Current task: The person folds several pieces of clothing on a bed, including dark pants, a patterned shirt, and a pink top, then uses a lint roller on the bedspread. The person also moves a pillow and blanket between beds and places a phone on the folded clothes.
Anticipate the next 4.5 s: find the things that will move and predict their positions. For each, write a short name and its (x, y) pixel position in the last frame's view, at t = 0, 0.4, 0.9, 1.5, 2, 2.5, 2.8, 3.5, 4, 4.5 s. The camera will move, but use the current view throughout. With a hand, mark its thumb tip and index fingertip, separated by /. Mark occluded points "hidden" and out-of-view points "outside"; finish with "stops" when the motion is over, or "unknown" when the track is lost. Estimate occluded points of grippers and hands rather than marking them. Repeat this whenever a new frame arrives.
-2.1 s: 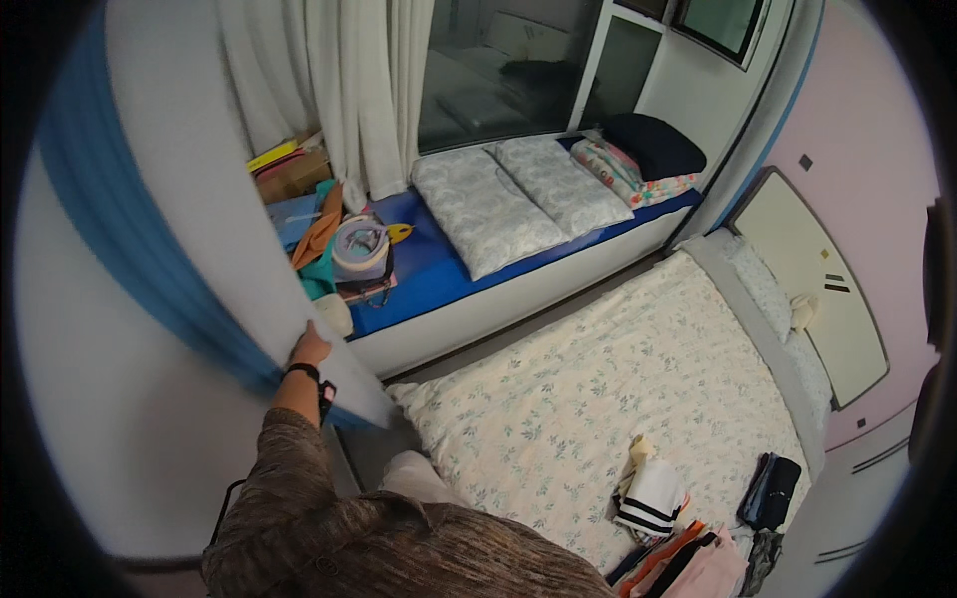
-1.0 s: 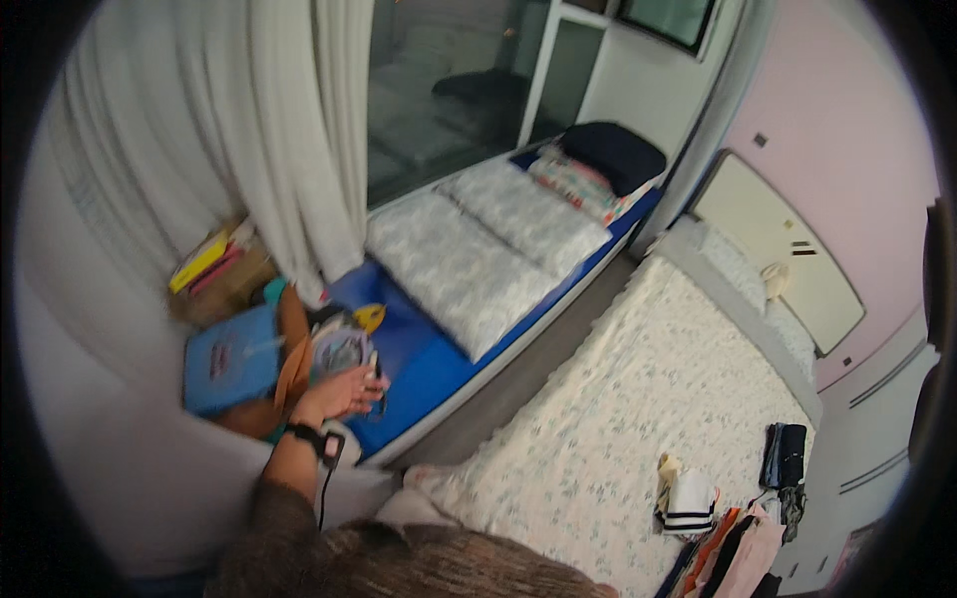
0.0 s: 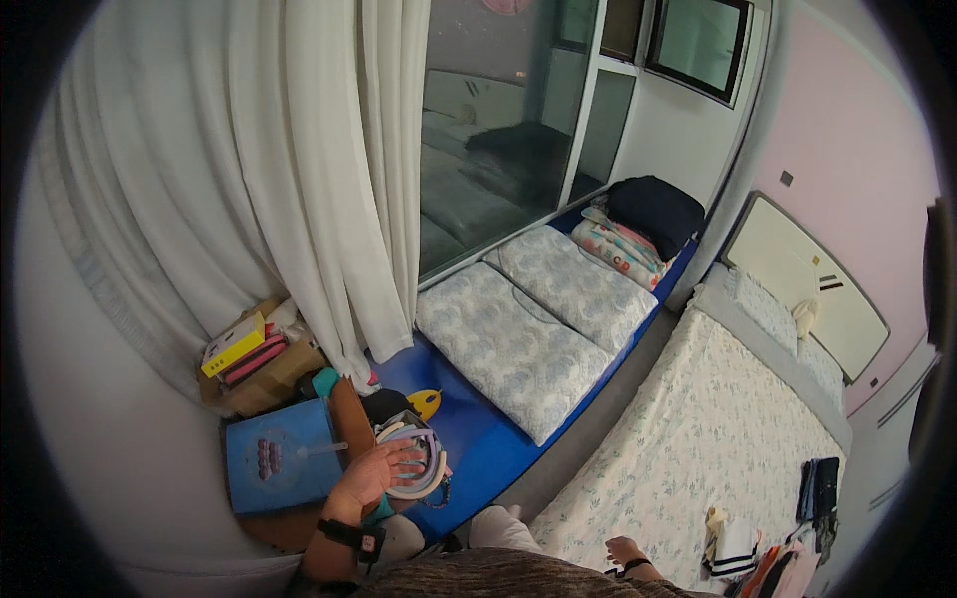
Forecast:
grey patterned pillow: (508, 348) (508, 348) (508, 348) (509, 343) (570, 276) (567, 290) (567, 287) (562, 288) (555, 300) (564, 294)
left hand: (388, 444)/(411, 443) (431, 407)/(445, 411) (481, 385)/(472, 395) (476, 366)/(475, 384) (526, 322)/(532, 326) (560, 302)/(558, 314) (561, 301)/(558, 316) (547, 282)/(538, 302) (537, 304)/(531, 319) (539, 298)/(537, 314)
right hand: (606, 550)/(606, 554) (629, 489)/(627, 494) (614, 394)/(615, 390) (588, 339)/(597, 339) (649, 267)/(656, 258) (646, 297)/(648, 299) (650, 298)/(648, 295) (596, 263)/(598, 272) (590, 274)/(592, 280) (597, 266)/(593, 273)

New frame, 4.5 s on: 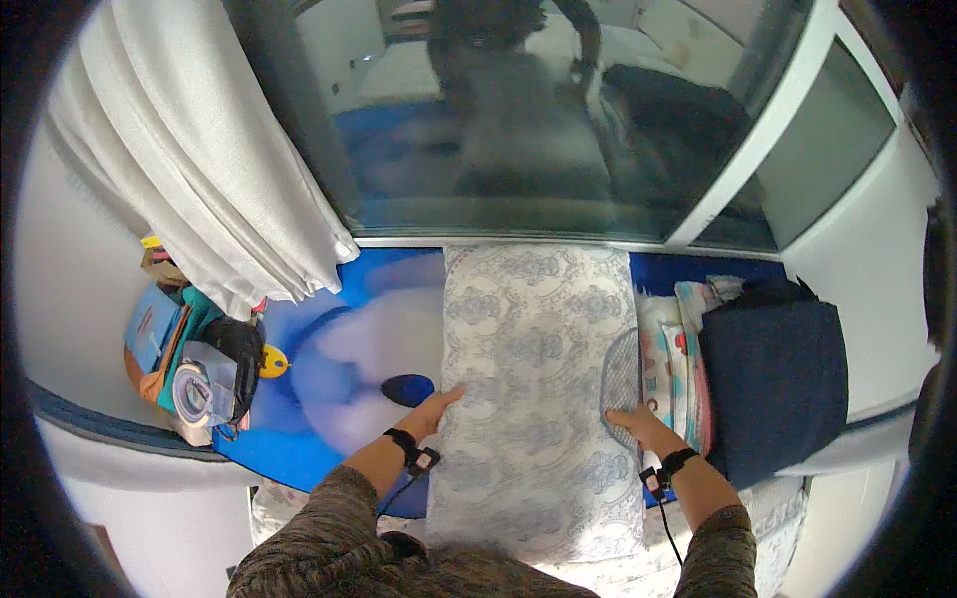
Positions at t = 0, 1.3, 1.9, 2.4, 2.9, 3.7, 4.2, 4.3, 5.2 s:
grey patterned pillow: (538, 396) (644, 596) outside outside outside outside outside outside outside
left hand: (464, 386)/(467, 394) (687, 506)/(700, 509) (505, 449)/(516, 445) (361, 293)/(371, 297) (319, 315)/(322, 313) (432, 277)/(440, 270) (383, 290)/(388, 282) (381, 296)/(385, 289) (275, 358)/(273, 358)
right hand: (605, 414)/(604, 409) outside outside (541, 578)/(548, 581) (556, 511)/(562, 511) outside outside outside (500, 533)/(513, 527)

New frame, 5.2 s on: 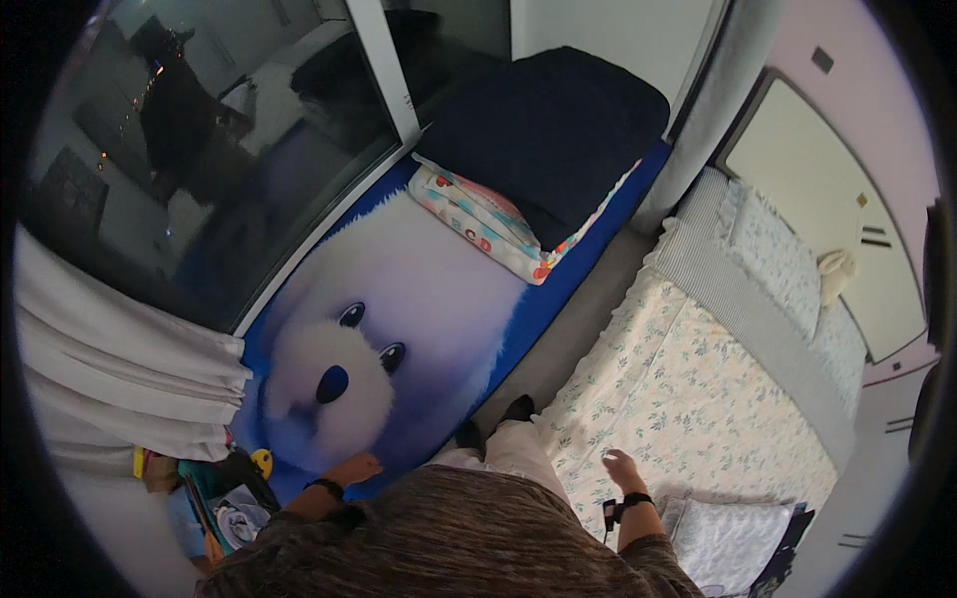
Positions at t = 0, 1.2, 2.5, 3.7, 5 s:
left hand: (380, 471)/(376, 473) (397, 473)/(399, 476) (398, 478)/(400, 475) (419, 484)/(419, 485) (414, 477)/(415, 475)
right hand: (603, 461)/(607, 452) (596, 404)/(594, 395) (597, 344)/(596, 344) (563, 212)/(552, 224) (534, 310)/(531, 307)

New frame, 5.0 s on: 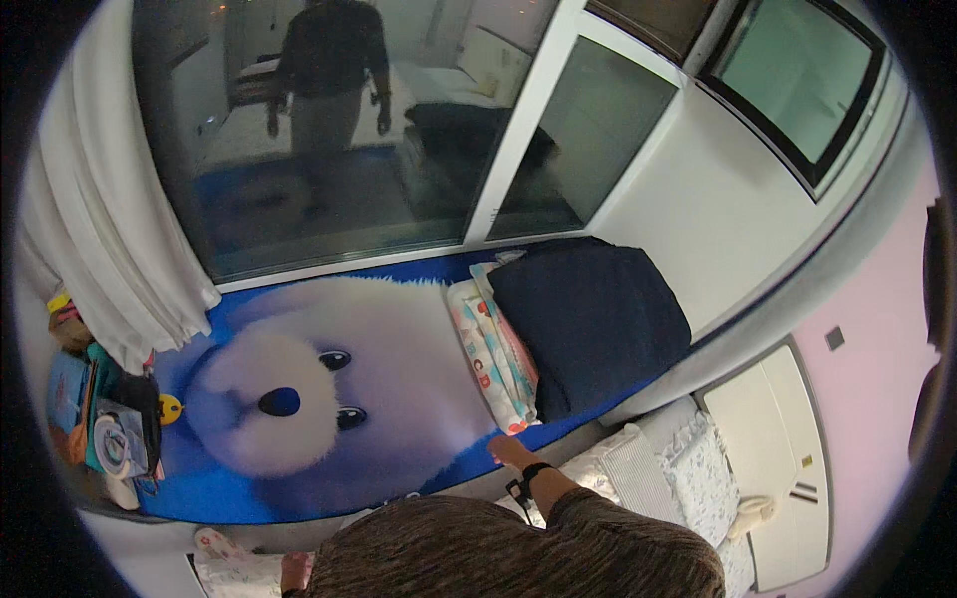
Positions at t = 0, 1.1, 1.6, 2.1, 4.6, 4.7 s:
left hand: (309, 531)/(308, 529) (273, 433)/(277, 433) (234, 421)/(239, 422) (207, 436)/(212, 438) unknown
right hand: (495, 457)/(494, 453) (490, 463)/(491, 457) (457, 492)/(454, 484) (403, 426)/(410, 431) (244, 462)/(247, 469) (235, 457)/(238, 464)

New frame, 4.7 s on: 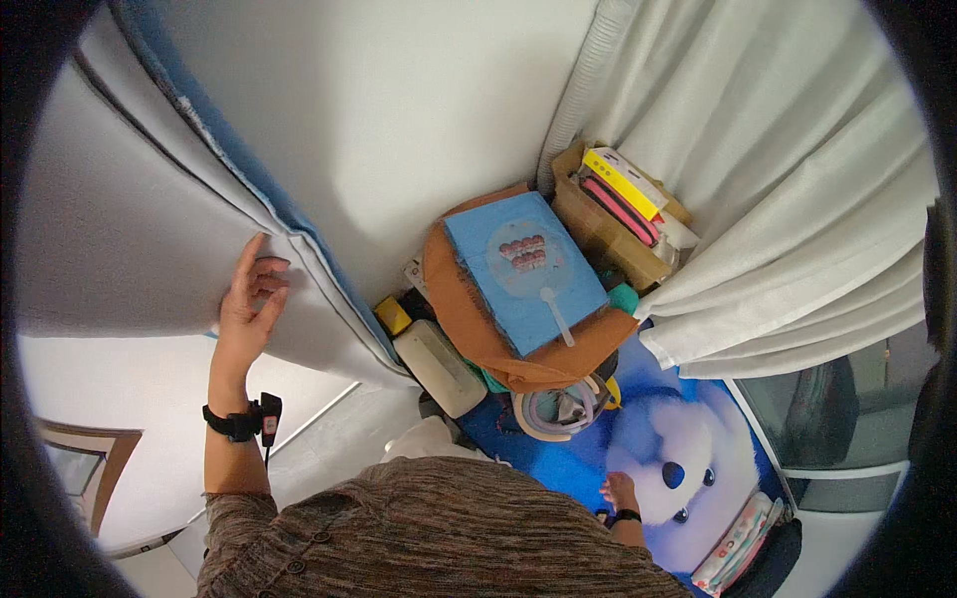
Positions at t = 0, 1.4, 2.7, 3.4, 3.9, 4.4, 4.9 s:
white sweater with black stripes: hidden outside outside outside outside outside (347, 596)
grey curtain with blue trim: (172, 224) (278, 293) hidden outside stops
left hand: (284, 292)/(264, 234) (267, 504)/(262, 491) (315, 592)/(321, 586) outside outside outside (367, 568)/(382, 564)
right hand: (610, 473)/(605, 477) (298, 406)/(292, 365) (206, 548)/(208, 544) (209, 537)/(212, 533) (202, 520)/(204, 516) (219, 553)/(221, 551) (230, 552)/(233, 552)

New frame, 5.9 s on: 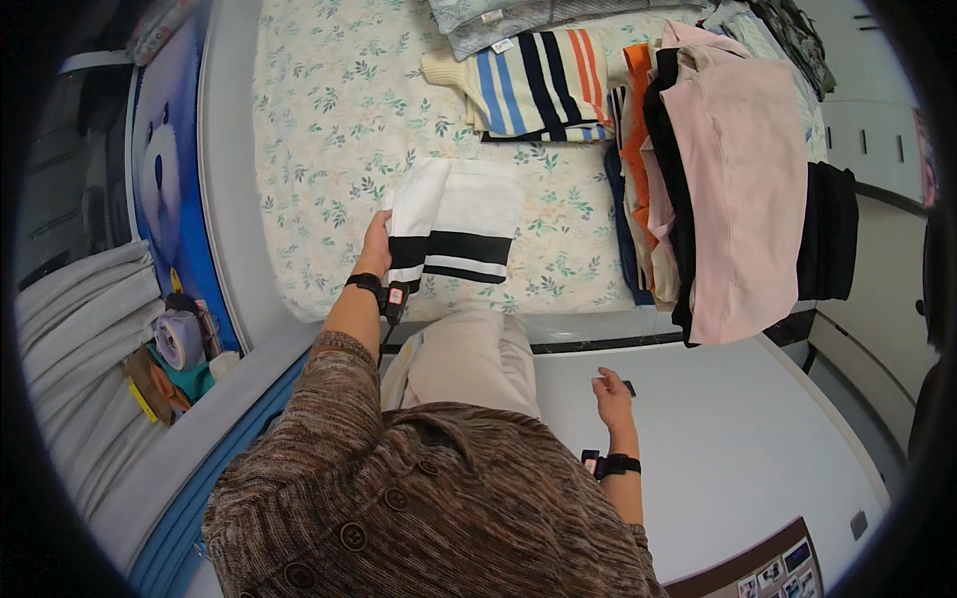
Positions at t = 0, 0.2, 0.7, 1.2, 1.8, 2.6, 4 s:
white sweater with black stripes: (456, 221) (437, 220) (477, 252) (460, 258) (438, 246) (462, 234) (475, 179)
left hand: (393, 212)/(405, 211) (352, 204)/(370, 207) (476, 254)/(495, 256) (369, 249)/(392, 234) (330, 216)/(355, 194) (340, 272)/(353, 270) (390, 219)/(396, 222)
right hand: (594, 381)/(600, 370) (598, 380)/(603, 369) (518, 260)/(514, 248) (555, 303)/(553, 307) (569, 294)/(560, 294) (540, 357)/(542, 352) (575, 270)/(578, 269)

